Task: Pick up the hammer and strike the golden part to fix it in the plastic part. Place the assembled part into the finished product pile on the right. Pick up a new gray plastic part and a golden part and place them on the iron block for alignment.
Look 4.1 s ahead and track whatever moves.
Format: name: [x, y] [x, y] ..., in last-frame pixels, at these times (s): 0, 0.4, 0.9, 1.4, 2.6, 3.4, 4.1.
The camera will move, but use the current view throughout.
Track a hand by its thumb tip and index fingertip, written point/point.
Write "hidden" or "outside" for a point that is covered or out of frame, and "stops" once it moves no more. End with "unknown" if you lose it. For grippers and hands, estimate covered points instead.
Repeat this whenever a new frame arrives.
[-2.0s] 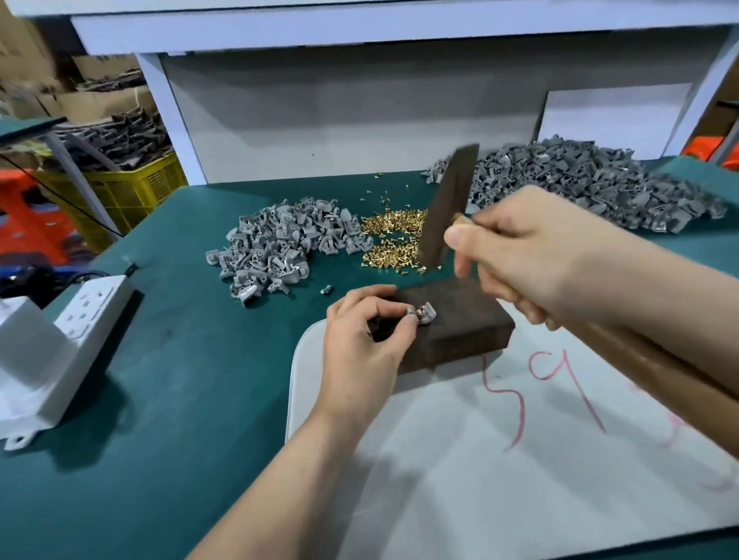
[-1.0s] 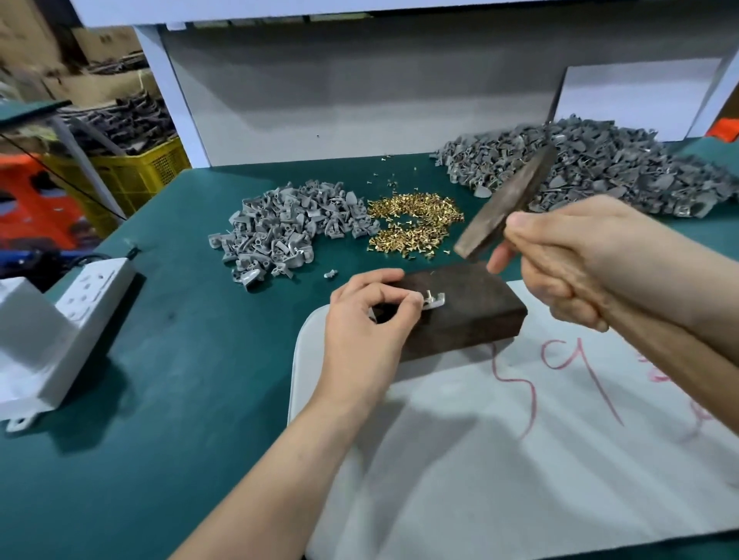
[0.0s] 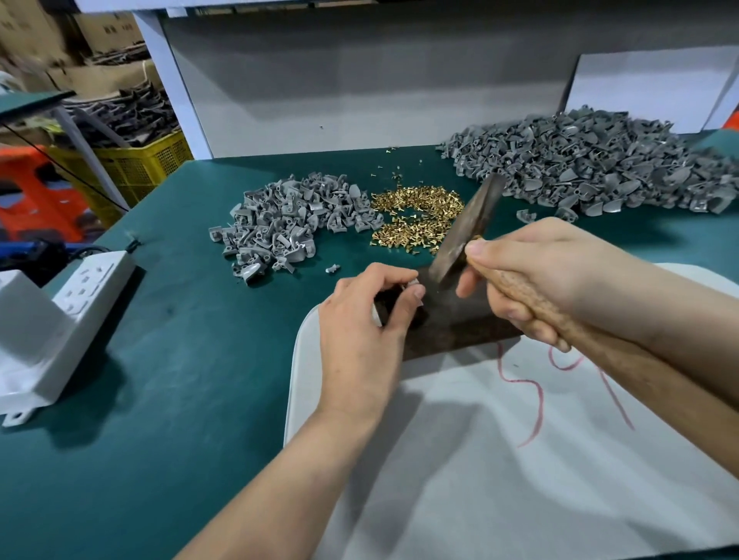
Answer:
hammer with wooden handle: [554, 316] [537, 322] [541, 351] [622, 306] [566, 255] stops
small golden rivet: hidden hidden hidden [409, 287] hidden hidden [421, 275]
left hand: [421, 285]/[423, 281] [416, 293]/[426, 274] [410, 295]/[420, 276] [408, 293]/[412, 289] [409, 286]/[410, 276] [419, 280]/[415, 276] [413, 282]/[419, 268]
right hand: [457, 244]/[462, 297] [439, 250]/[446, 300] [435, 255]/[454, 299] [556, 275]/[582, 288] [418, 247]/[406, 254] [405, 273]/[410, 261] [421, 277]/[426, 281]

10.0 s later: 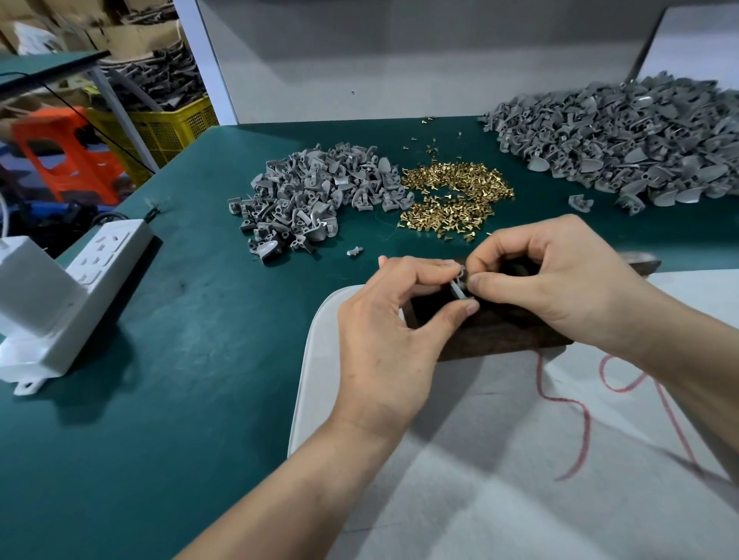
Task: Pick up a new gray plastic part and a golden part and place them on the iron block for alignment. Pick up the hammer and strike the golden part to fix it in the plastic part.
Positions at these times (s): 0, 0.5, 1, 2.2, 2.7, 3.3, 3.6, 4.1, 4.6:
gray plastic part: [460, 286] [459, 281] [465, 280] [464, 279] [463, 283] [465, 286] [466, 283] [451, 269] [465, 281]
left hand: [478, 305]/[466, 274] [476, 300]/[460, 270] [479, 299]/[464, 271] [474, 298]/[460, 272] [476, 300]/[463, 274] [485, 304]/[469, 278] [483, 302]/[469, 274] [475, 290]/[455, 281] [450, 293]/[449, 255]
right hand: [461, 286]/[468, 294] [460, 276]/[469, 283] [465, 276]/[472, 284] [466, 275]/[472, 283] [464, 276]/[470, 284] [465, 283]/[471, 290] [461, 275]/[472, 287] [450, 281]/[453, 268] [530, 232]/[558, 219]

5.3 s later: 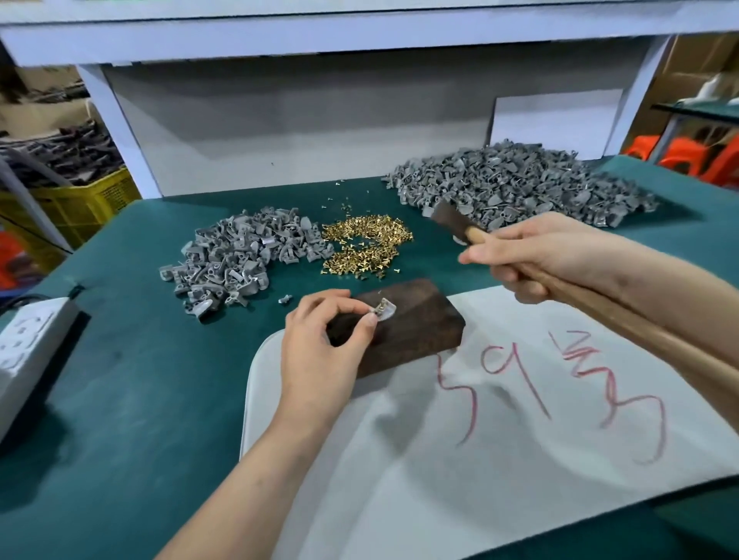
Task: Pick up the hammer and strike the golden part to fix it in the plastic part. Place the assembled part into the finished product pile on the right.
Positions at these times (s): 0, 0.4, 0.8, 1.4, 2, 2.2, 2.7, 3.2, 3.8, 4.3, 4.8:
hammer with wooden handle: [566, 291] [517, 331] [523, 322] [489, 344] [517, 308] [529, 294] [574, 321] [576, 314] [576, 315] [580, 314] [584, 330]
tiny gray plastic piece: [284, 299] [284, 299] [284, 299] [284, 299] [284, 299] [284, 299] [284, 299] [284, 299] [284, 299] [284, 299] [319, 294]
left hand: [371, 315]/[375, 314] [369, 317]/[373, 315] [369, 317]/[371, 316] [367, 322]/[367, 325] [366, 319]/[368, 321] [367, 316]/[369, 323] [362, 313]/[363, 332] [398, 204]/[397, 191] [372, 229]/[385, 228] [263, 258]/[278, 261] [279, 294]/[290, 296]
right hand: [463, 252]/[465, 271] [419, 264]/[447, 303] [415, 242]/[449, 276] [406, 251]/[428, 282] [416, 224]/[444, 263] [447, 222]/[460, 267] [523, 257]/[515, 277] [525, 258]/[516, 275] [526, 258]/[516, 273] [522, 270]/[514, 277] [542, 294]/[540, 290]

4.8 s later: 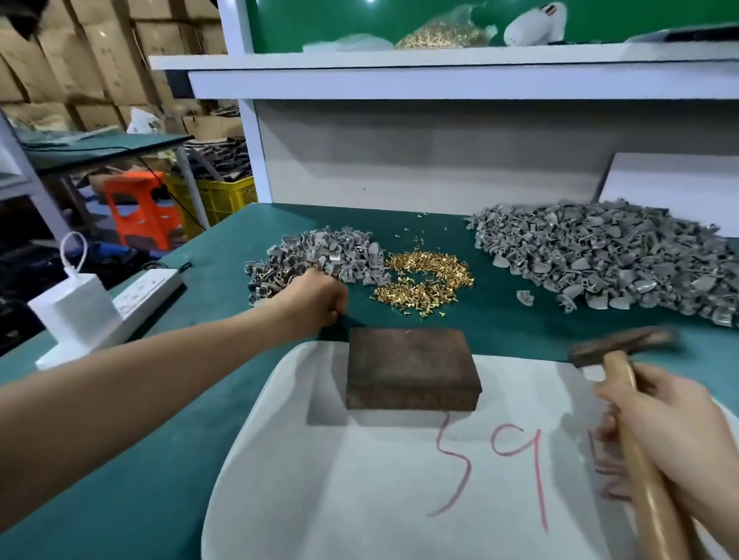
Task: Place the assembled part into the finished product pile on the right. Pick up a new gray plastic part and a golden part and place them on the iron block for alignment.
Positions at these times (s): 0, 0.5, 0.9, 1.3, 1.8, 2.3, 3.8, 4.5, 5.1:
hammer with wooden handle: [637, 445] [656, 456] [596, 389] stops
tiny gray plastic piece: [352, 318] [384, 323] [422, 329] [421, 327] [424, 318] stops
gray plastic part: hidden hidden hidden hidden hidden hidden [419, 360] [412, 359] [395, 373]
small golden rivet: hidden hidden [419, 332] [413, 333] [406, 335] hidden [449, 324] hidden hidden
left hand: [326, 308]/[335, 312] [414, 291]/[422, 263] [420, 324]/[429, 297] [417, 336]/[423, 308] [406, 326]/[411, 299] [402, 321]/[410, 309] [442, 326]/[455, 300] [416, 381]/[408, 353] [401, 364]/[387, 361]
right hand: [595, 385]/[594, 379] [618, 372]/[636, 366] [439, 323]/[427, 305] [430, 335]/[435, 318] [465, 305]/[462, 293] [422, 351]/[420, 343] [443, 324]/[472, 328] [418, 355]/[428, 348] [400, 376]/[411, 371]

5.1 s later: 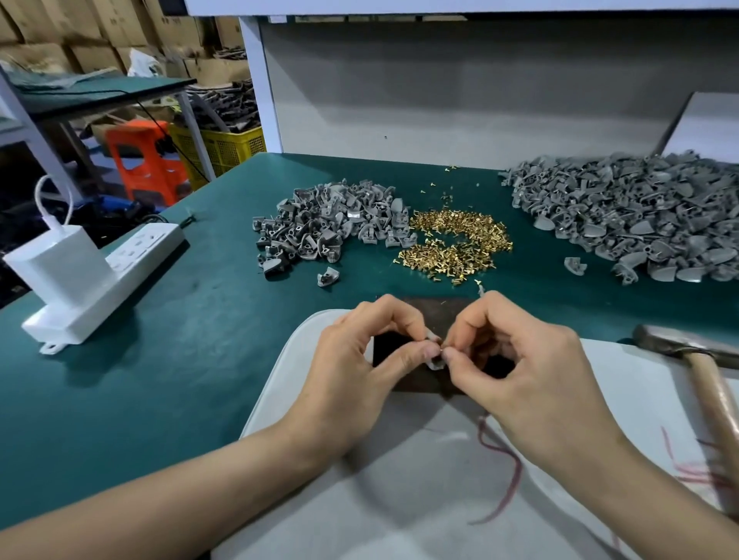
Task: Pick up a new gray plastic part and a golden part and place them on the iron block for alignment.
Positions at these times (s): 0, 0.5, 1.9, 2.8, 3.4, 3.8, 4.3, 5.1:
gray plastic part: [435, 356] [440, 338] [443, 338] [442, 339] stops
left hand: [441, 343]/[425, 340] [453, 350]/[442, 324] [453, 356]/[450, 318] [452, 356]/[449, 321] [450, 353]/[449, 321] [447, 350]/[440, 316] [447, 348]/[439, 314] [433, 337]/[428, 322]
right hand: [438, 357]/[456, 353] [450, 350]/[467, 347] [453, 349]/[469, 348] [452, 355]/[470, 350] [447, 356]/[474, 353] [450, 347]/[450, 324] [441, 342]/[442, 315] [447, 333]/[443, 340]

